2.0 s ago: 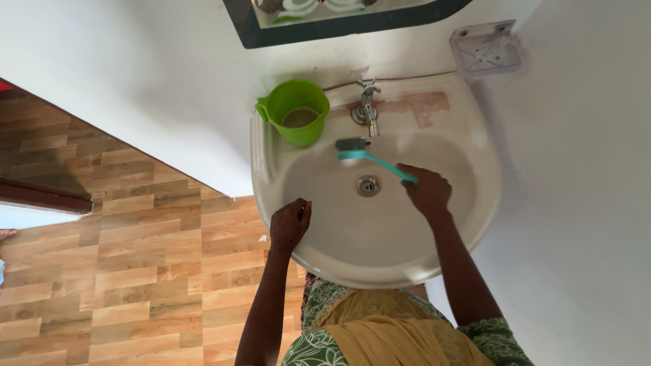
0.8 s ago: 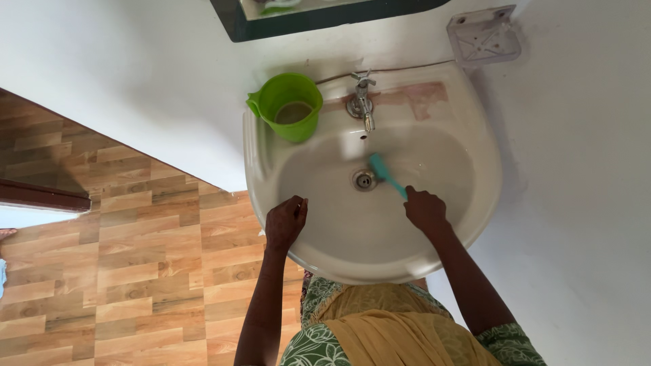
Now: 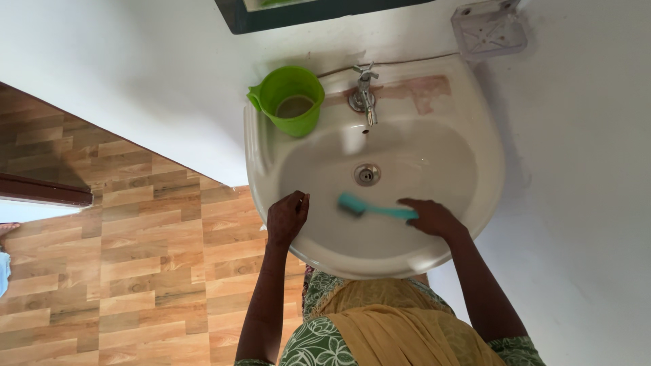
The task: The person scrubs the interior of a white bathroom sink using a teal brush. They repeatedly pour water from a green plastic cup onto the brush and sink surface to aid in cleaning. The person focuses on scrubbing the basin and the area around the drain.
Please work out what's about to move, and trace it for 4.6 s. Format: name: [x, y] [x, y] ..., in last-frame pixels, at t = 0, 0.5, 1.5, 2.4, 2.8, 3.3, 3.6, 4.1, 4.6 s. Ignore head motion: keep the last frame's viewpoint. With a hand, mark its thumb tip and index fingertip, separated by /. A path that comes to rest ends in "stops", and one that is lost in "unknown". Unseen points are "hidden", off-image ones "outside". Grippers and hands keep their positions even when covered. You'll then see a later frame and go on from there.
teal scrub brush: [378, 210] [372, 215] [400, 186] [373, 219] [376, 219] [376, 212] [383, 190] [378, 195] [380, 186]
right hand: [408, 225]/[400, 201] [404, 229]/[399, 214] [407, 212]/[410, 196] [400, 226]/[393, 218] [403, 231]/[394, 220] [398, 227]/[393, 214] [396, 209]/[395, 200] [393, 211]/[391, 200] [394, 202]/[397, 201]

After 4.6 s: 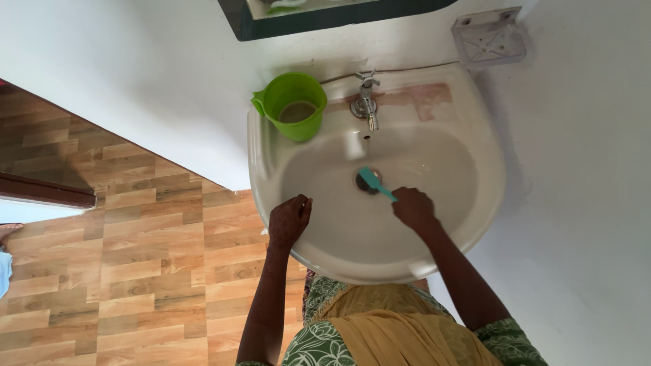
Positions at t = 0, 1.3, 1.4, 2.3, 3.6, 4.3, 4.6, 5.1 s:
teal scrub brush: [381, 189] [372, 200] [386, 199] [404, 182] [411, 196] [387, 204] [347, 214] [407, 197]
right hand: [396, 205]/[399, 205] [384, 219]/[383, 208] [402, 217]/[401, 209] [416, 203]/[416, 192] [419, 215]/[422, 209] [400, 224]/[402, 217] [363, 232]/[362, 221] [413, 216]/[416, 208]

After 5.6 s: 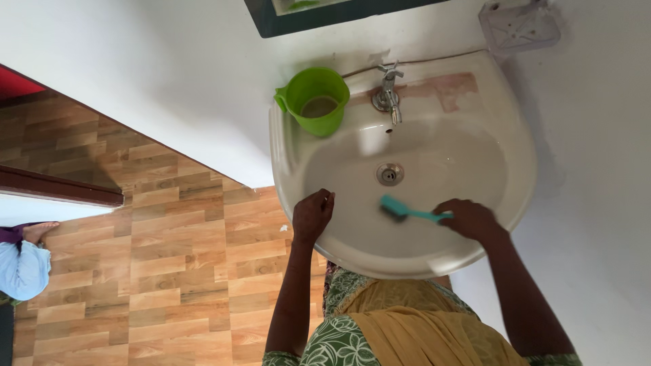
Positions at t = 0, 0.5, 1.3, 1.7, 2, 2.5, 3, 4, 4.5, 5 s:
teal scrub brush: [417, 213] [361, 201] [363, 204] [402, 157] [330, 86] [320, 96] [431, 109] [406, 183] [382, 187] [390, 190]
right hand: [438, 223]/[435, 214] [381, 218]/[376, 210] [383, 217]/[380, 209] [435, 177]/[423, 159] [357, 99]/[355, 94] [341, 99]/[339, 89] [469, 123]/[469, 104] [428, 199]/[426, 187] [399, 210]/[397, 200] [408, 214]/[407, 202]

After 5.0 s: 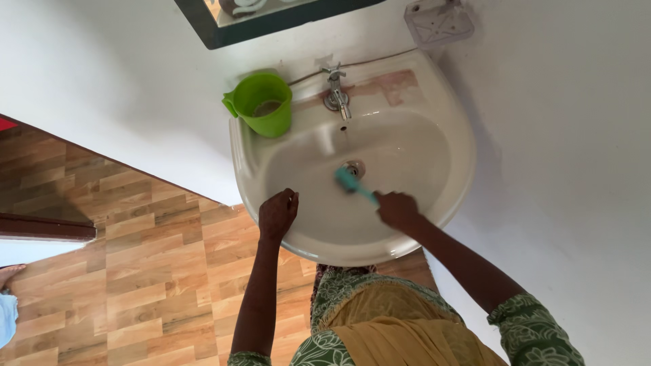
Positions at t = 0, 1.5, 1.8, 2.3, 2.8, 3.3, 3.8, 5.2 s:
teal scrub brush: [361, 189] [388, 178] [341, 207] [338, 206] [343, 207] [356, 212] [359, 208] [362, 204]
right hand: [380, 210]/[378, 199] [383, 211]/[387, 192] [371, 217]/[371, 206] [363, 220]/[361, 203] [367, 220]/[363, 205] [378, 221]/[376, 208] [384, 215]/[381, 200] [388, 217]/[384, 202]

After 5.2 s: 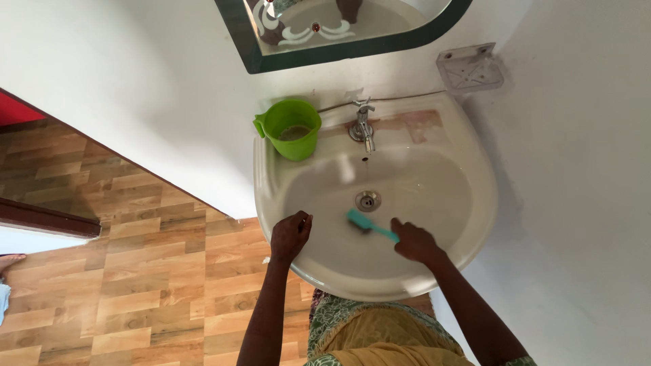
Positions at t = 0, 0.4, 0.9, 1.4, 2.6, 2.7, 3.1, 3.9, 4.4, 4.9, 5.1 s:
teal scrub brush: [375, 228] [352, 238] [362, 229] [367, 238] [345, 230] [338, 235] [343, 225] [378, 226] [354, 232] [367, 210] [392, 210]
right hand: [401, 245]/[398, 229] [377, 249]/[371, 234] [385, 244]/[380, 230] [392, 250]/[385, 236] [361, 253]/[356, 236] [355, 253]/[353, 239] [355, 247]/[353, 234] [393, 248]/[390, 236] [370, 255]/[365, 242] [382, 238]/[378, 227] [405, 233]/[400, 219]

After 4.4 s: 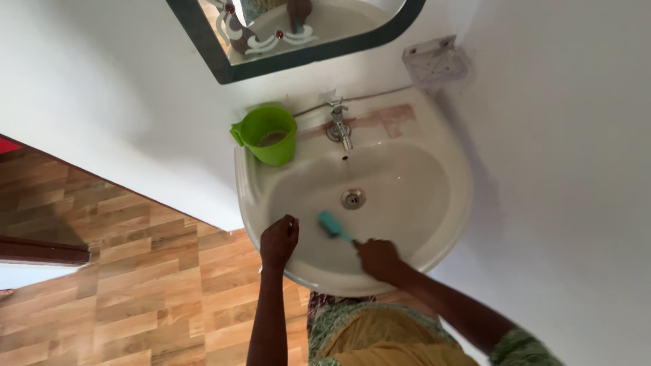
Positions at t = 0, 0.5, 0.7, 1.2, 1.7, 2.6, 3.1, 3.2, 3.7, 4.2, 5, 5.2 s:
teal scrub brush: [343, 235] [355, 213] [378, 211] [372, 214] [371, 210] [371, 217] [340, 227] [358, 226] [347, 229] [351, 244] [395, 209] [357, 248]
right hand: [360, 257]/[355, 243] [371, 238]/[366, 228] [392, 231]/[387, 219] [392, 232]/[385, 219] [385, 221]/[386, 220] [388, 230]/[388, 225] [360, 242]/[355, 232] [373, 241]/[370, 233] [360, 246]/[360, 236] [385, 253]/[369, 237] [412, 224]/[406, 221] [399, 248]/[382, 241]

